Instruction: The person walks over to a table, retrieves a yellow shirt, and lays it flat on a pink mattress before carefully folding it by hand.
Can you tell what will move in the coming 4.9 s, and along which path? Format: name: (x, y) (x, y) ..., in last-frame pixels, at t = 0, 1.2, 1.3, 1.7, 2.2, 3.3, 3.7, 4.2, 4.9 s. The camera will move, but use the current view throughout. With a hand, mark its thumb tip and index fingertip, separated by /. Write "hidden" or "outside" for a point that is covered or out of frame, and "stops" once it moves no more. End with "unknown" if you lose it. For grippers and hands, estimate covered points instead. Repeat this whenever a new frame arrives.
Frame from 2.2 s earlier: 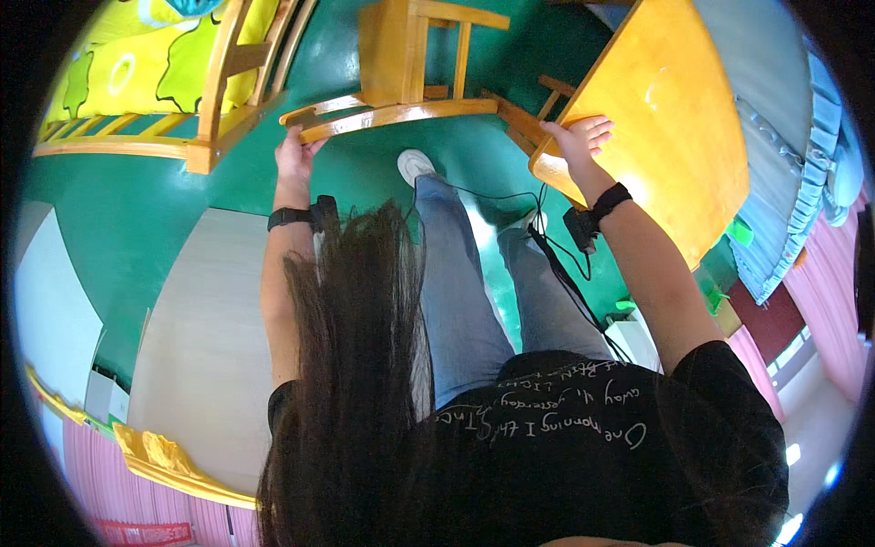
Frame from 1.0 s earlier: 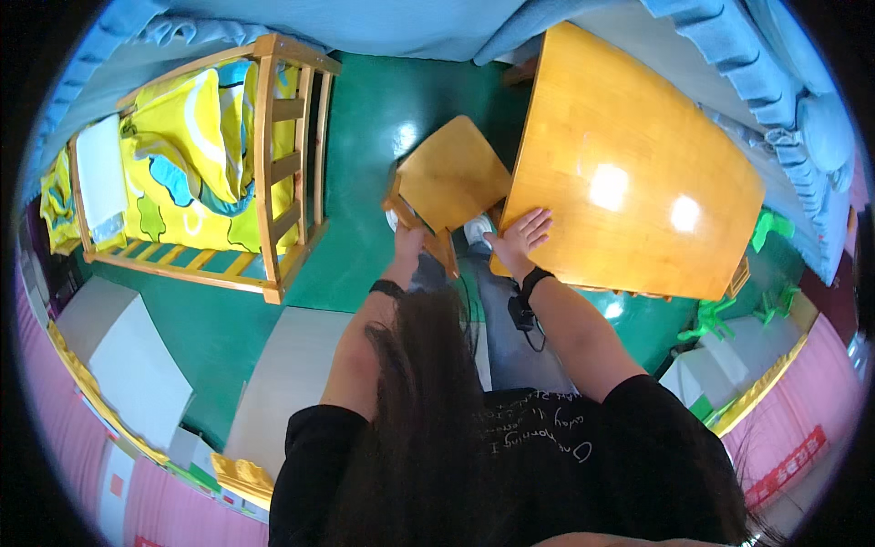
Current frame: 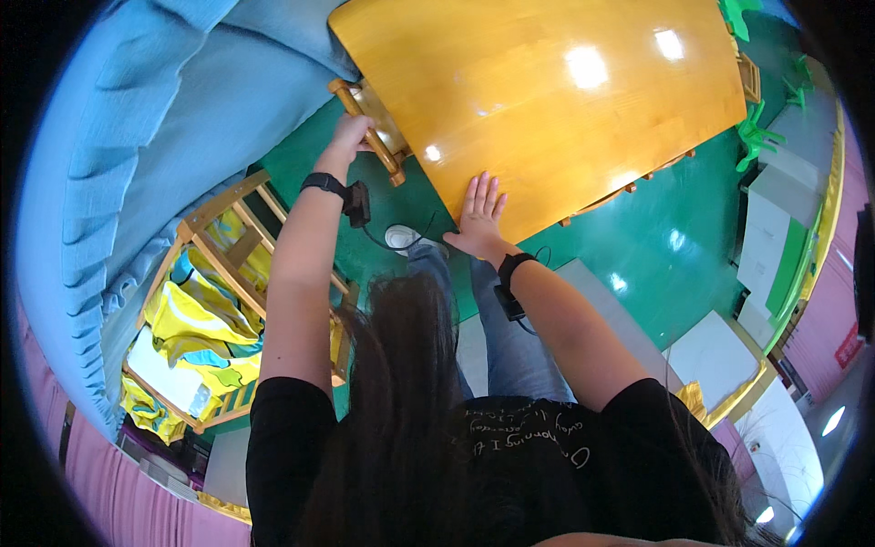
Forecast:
small wooden chair: (376, 129) (404, 144) (404, 144) (404, 144) (404, 144) hidden hidden hidden hidden
left hand: (369, 121)/(368, 114) (393, 258)/(400, 247) (400, 257)/(408, 246) (559, 243)/(564, 235) (679, 243)/(675, 238) (769, 140)/(766, 140) (785, 127)/(781, 127) (782, 94)/(779, 95) (755, 88)/(752, 90)
right hand: (448, 233)/(478, 178) (636, 355)/(640, 340) (639, 361)/(642, 347) (717, 493)/(730, 492) (731, 535)/outside unknown

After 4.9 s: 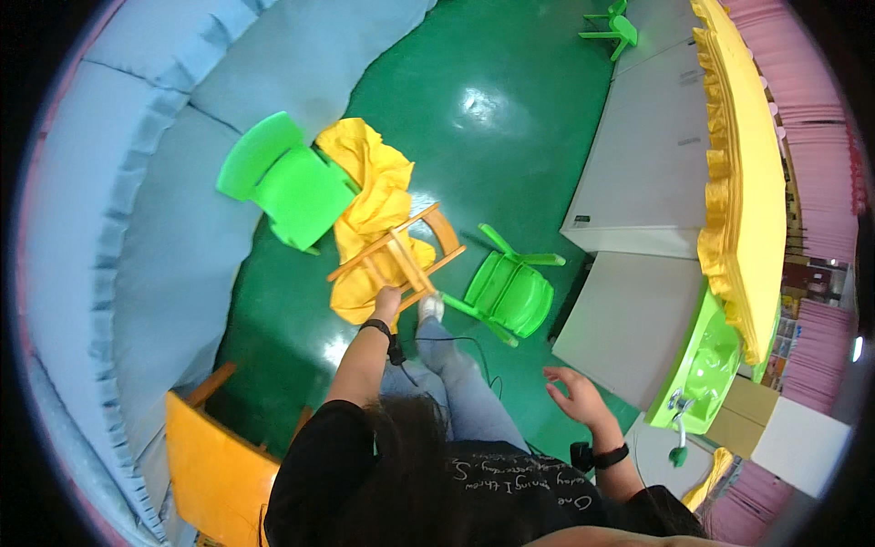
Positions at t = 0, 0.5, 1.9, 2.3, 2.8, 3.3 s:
small wooden chair: (396, 263) (400, 255) (305, 377) (267, 389) (239, 379) (247, 382)
left hand: (405, 289)/(404, 296) (421, 257)/(402, 263) (276, 430)/(272, 418) (304, 473)/(303, 466) (330, 479)/(331, 473) (336, 480)/(337, 473)
right hand: (554, 388)/(553, 373) (554, 348)/(551, 341) (329, 380)/(321, 360) (260, 399)/(254, 387) (235, 411)/(229, 401) (239, 418)/(231, 410)

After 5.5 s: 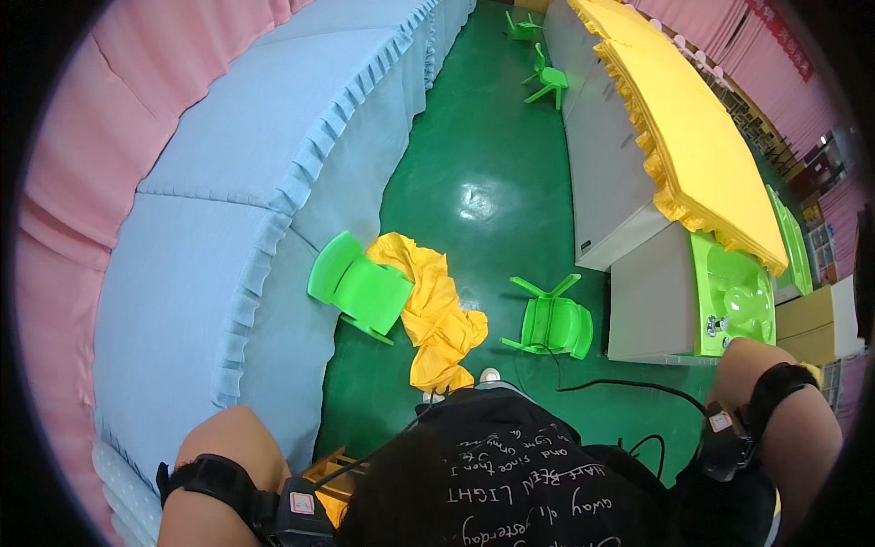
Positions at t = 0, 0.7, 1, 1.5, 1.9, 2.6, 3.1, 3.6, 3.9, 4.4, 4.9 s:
green plastic chair: (362, 289) (362, 289) (362, 289) (362, 289) (366, 286) (387, 284) (385, 285) (373, 322) (363, 369) (369, 414) (357, 426)

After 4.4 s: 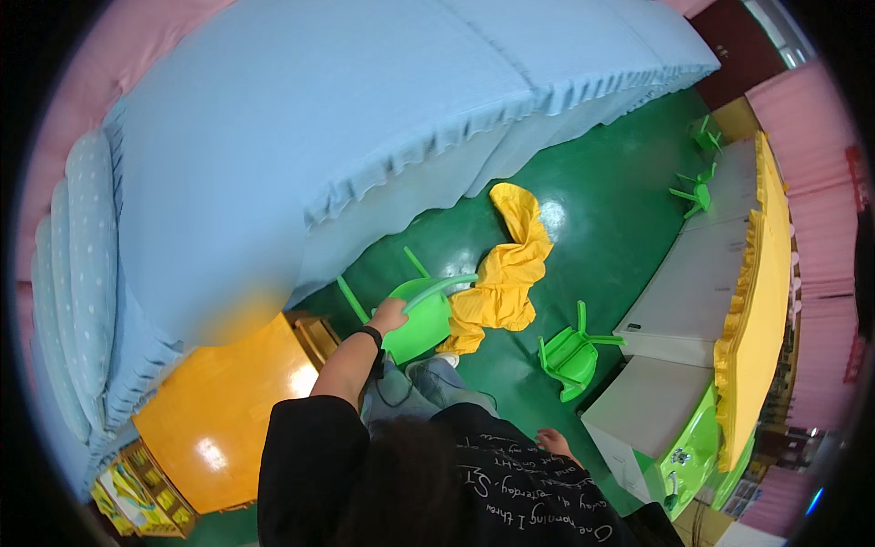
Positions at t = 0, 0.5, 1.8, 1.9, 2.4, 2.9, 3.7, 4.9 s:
green plastic chair: (417, 313) (388, 313) (362, 299) stops
yellow ruffled cloth (shirt): (509, 278) (509, 278) (509, 278) (509, 278) (509, 278) (507, 281) (551, 283) (174, 71)
left hand: (405, 316)/(403, 312) (363, 313)/(365, 307) (375, 345)/(371, 352) (383, 339)/(377, 346) (454, 336)/(454, 337) (455, 317)/(443, 312) (516, 348)/(521, 342) (68, 220)/(52, 188)
right hand: (538, 434)/(536, 431) (504, 440)/(505, 433) (508, 458)/(509, 453) (507, 459)/(508, 454) (492, 472)/(504, 452) (503, 452)/(517, 430) (494, 437)/(515, 421) unknown

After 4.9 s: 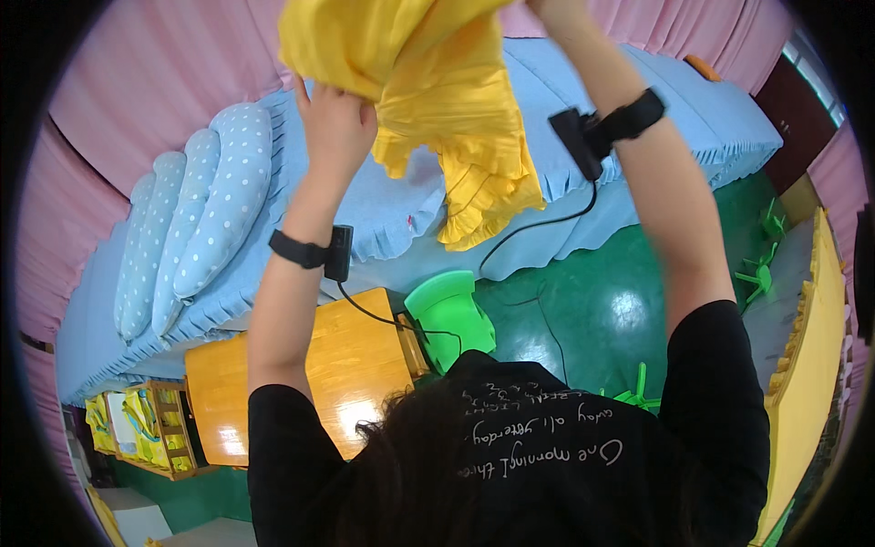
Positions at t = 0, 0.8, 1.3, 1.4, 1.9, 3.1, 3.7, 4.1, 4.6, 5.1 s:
green plastic chair: (636, 397) (636, 397) (636, 397) (636, 397) (636, 397) (638, 424) (675, 418) (702, 411) (692, 352) (618, 348)
yellow ruffled cloth (shirt): (431, 82) (461, 184) stops
left hand: (376, 106)/(381, 84) (454, 338)/(452, 342) (525, 362)/(520, 361) (534, 373)/(531, 372) (586, 413)/(584, 411) (591, 413)/(594, 400) (584, 426)/(583, 418) (691, 414)/(695, 402) (698, 376)/(718, 352) (635, 334)/(647, 317)
right hand: outside (600, 408)/(604, 403) (561, 495)/(559, 496) (569, 494)/(565, 496) (612, 481)/(608, 481) (621, 448)/(618, 440) (661, 420)/(660, 417) (671, 410)/(674, 407) (670, 367)/(676, 354) (669, 318)/(684, 289)

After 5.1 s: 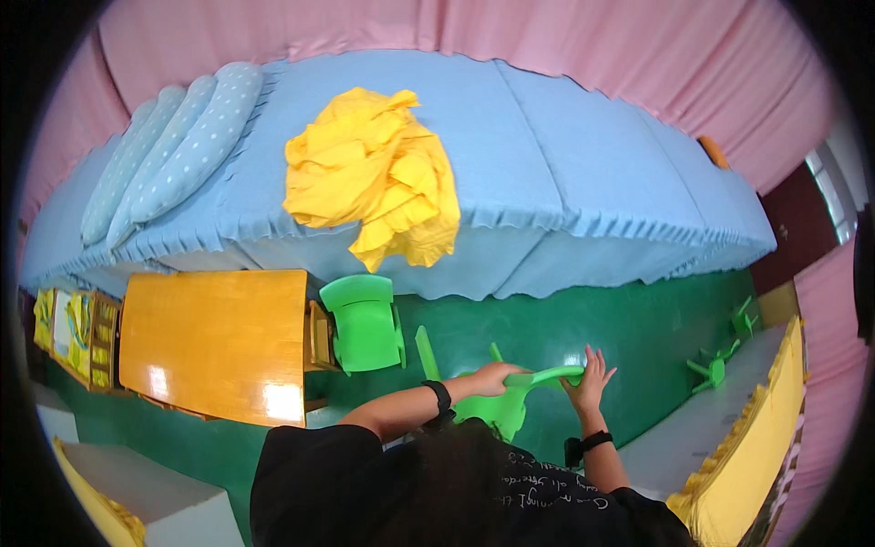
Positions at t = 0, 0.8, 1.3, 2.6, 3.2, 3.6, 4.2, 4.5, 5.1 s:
green plastic chair: (499, 398) (472, 345) (461, 332) (487, 312) (439, 336) (436, 331) (437, 316) stops
left hand: (516, 388)/(535, 374) (416, 376)/(409, 360) (408, 461)/(405, 459) (431, 410)/(430, 409) (428, 468)/(428, 465) (434, 463)/(434, 462) (421, 441)/(421, 440) (394, 395)/(396, 394) (430, 362)/(426, 363)
right hand: (565, 383)/(589, 357) (493, 316)/(495, 311) (479, 302)/(479, 297) (519, 267)/(518, 263) (454, 306)/(454, 299) (446, 290)/(443, 283) (459, 324)/(456, 325) (543, 348)/(544, 349) (572, 488)/(566, 491)

